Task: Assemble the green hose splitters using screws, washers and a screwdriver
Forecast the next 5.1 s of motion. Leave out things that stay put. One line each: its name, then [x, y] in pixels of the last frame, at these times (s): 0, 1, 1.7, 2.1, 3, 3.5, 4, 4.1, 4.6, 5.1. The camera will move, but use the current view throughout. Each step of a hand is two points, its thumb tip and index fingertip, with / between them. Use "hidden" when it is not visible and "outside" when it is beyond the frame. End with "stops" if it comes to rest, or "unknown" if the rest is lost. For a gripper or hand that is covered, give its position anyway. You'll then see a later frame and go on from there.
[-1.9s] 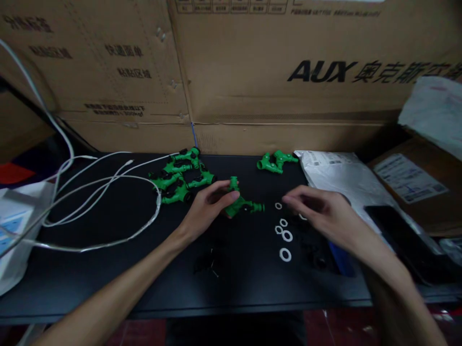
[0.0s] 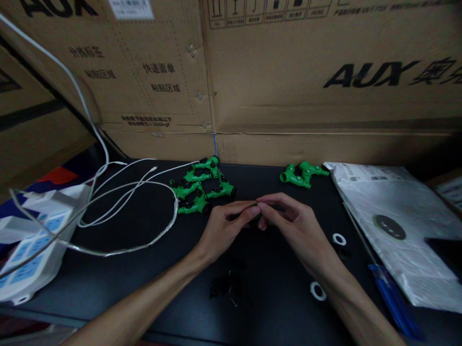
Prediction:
green Y-shaped hose splitter: [256, 213] [254, 209] [255, 211] [254, 211] [257, 208] [251, 212] [253, 207] [256, 200] [253, 216] [251, 226]
left hand: [260, 210]/[267, 211] [258, 209]/[249, 211] [256, 207]/[247, 214] [254, 205]/[248, 213] [254, 203]/[258, 199] [258, 208]/[258, 201] [243, 190]/[245, 198] [243, 188]/[248, 197] [254, 201]/[266, 201] [263, 211]/[267, 200]
right hand: [257, 205]/[257, 204] [257, 209]/[254, 211] [257, 208]/[253, 211] [256, 206]/[261, 203] [265, 203]/[259, 198] [254, 228]/[246, 216] [261, 216]/[259, 197] [266, 209]/[263, 193] [288, 205]/[281, 194] [355, 234]/[347, 231]

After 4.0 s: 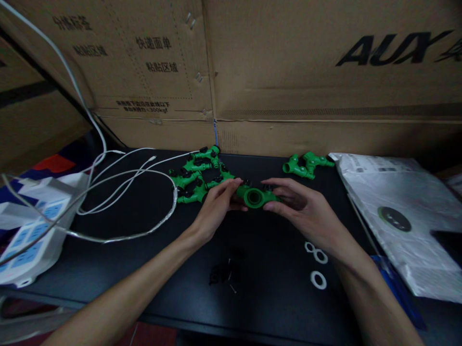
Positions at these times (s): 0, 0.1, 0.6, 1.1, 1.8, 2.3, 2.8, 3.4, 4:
green Y-shaped hose splitter: [254, 196] [257, 189] [253, 205] [252, 215] [252, 214] [249, 210] [250, 207] [248, 208] [249, 201]
white washer: [341, 230] [341, 230] [341, 230] [341, 230] [331, 211] [262, 204] [261, 206] [259, 205] [257, 208]
left hand: [244, 178]/[246, 187] [244, 177]/[249, 187] [255, 190]/[268, 191] [264, 200]/[268, 190] [261, 194]/[268, 192] [258, 193]/[261, 186] [265, 204]/[261, 185] [258, 195]/[260, 183] [264, 212]/[250, 177]
right hand: [262, 204]/[260, 185] [268, 197]/[265, 182] [290, 194]/[283, 183] [358, 225]/[349, 222] [330, 210]/[324, 208] [260, 217]/[266, 211] [260, 212]/[257, 211] [261, 209]/[257, 209] [260, 210]/[252, 201]

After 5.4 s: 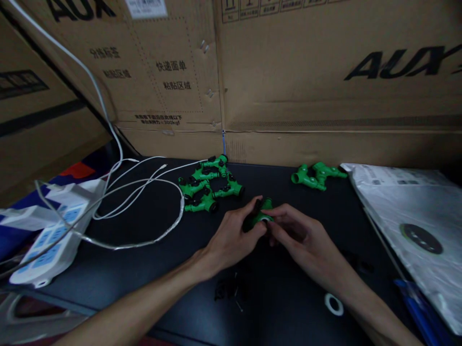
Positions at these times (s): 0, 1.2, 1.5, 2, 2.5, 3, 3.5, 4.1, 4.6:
green Y-shaped hose splitter: [261, 214] [264, 219] [261, 218] [269, 221] [263, 224] [262, 225] [264, 229] stops
white washer: [264, 220] [265, 216] [270, 217] [278, 214] hidden hidden hidden hidden hidden
black threaded adapter: hidden hidden hidden [303, 207] [284, 223] [282, 225] [285, 228] stops
left hand: [264, 222]/[264, 196] [267, 201]/[271, 194] [268, 205]/[259, 194] [274, 200]/[276, 210] [271, 207]/[269, 211] [276, 210]/[275, 207] [278, 215]/[279, 208] [278, 214]/[280, 215] [276, 213]/[275, 204]
right hand: [267, 224]/[263, 221] [343, 251]/[330, 238] [342, 237]/[331, 226] [300, 211]/[295, 195] [286, 231]/[279, 216] [291, 231]/[268, 225] [285, 247]/[277, 226] [285, 240]/[279, 218] [284, 237]/[284, 225]

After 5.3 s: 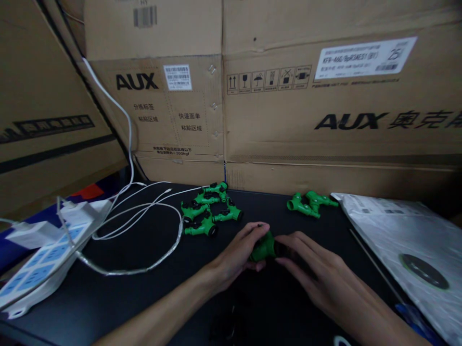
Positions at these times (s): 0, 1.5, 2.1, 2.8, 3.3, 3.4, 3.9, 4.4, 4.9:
green Y-shaped hose splitter: [263, 247] [267, 248] [266, 246] [268, 234] [266, 247] stops
small white washer: [326, 299] [326, 299] [326, 299] [326, 299] [326, 299] [324, 299] [293, 240] [282, 245] [277, 248]
left hand: [267, 225]/[271, 229] [270, 226]/[270, 225] [270, 226]/[270, 224] [278, 234]/[265, 209] [276, 230]/[270, 220] [276, 230]/[271, 221] [273, 227]/[274, 225] [270, 222]/[270, 241] [271, 225]/[275, 247]
right hand: [281, 259]/[270, 242] [278, 256]/[275, 249] [278, 257]/[276, 249] [288, 233]/[294, 257] [332, 309]/[322, 305] [327, 301]/[320, 305] [292, 244]/[293, 230] [289, 254]/[283, 251] [285, 254]/[276, 252]

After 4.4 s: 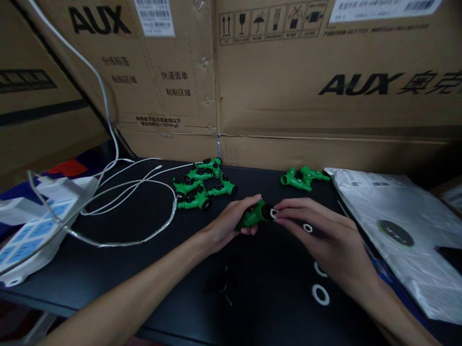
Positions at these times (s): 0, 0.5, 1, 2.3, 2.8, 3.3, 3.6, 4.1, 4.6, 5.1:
green Y-shaped hose splitter: [253, 214] [255, 216] [261, 218] [262, 210] [264, 211] [266, 210] [265, 210] [264, 210] [270, 211] [271, 213]
black threaded adapter: [267, 212] [267, 216] [267, 222] [266, 220] [268, 222] [270, 219] [270, 220] [268, 216] stops
small white washer: [274, 213] [269, 216] [268, 223] [267, 222] [269, 222] [272, 219] [272, 221] [269, 217] stops
left hand: [263, 194]/[262, 212] [264, 196]/[266, 217] [264, 199]/[268, 213] [271, 226]/[264, 191] [270, 226]/[266, 191] [273, 223]/[267, 192] [272, 225]/[269, 192] [270, 217]/[266, 192] [266, 216]/[273, 195] [266, 216]/[278, 200]
right hand: [279, 222]/[274, 219] [276, 222]/[267, 220] [268, 220]/[262, 205] [265, 227]/[266, 220] [265, 228]/[268, 222] [271, 224]/[270, 221] [271, 225]/[271, 222] [271, 225]/[267, 215] [269, 226]/[262, 209] [268, 228]/[263, 208]

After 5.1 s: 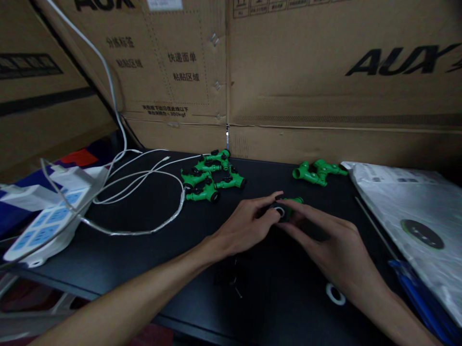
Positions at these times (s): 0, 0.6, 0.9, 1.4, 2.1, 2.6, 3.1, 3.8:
left hand: [279, 211]/[292, 194] [288, 210]/[293, 195] [288, 211]/[289, 193] [281, 210]/[292, 199] [281, 214]/[301, 206] [286, 213]/[300, 201] [292, 213]/[296, 195] [280, 209]/[294, 201]

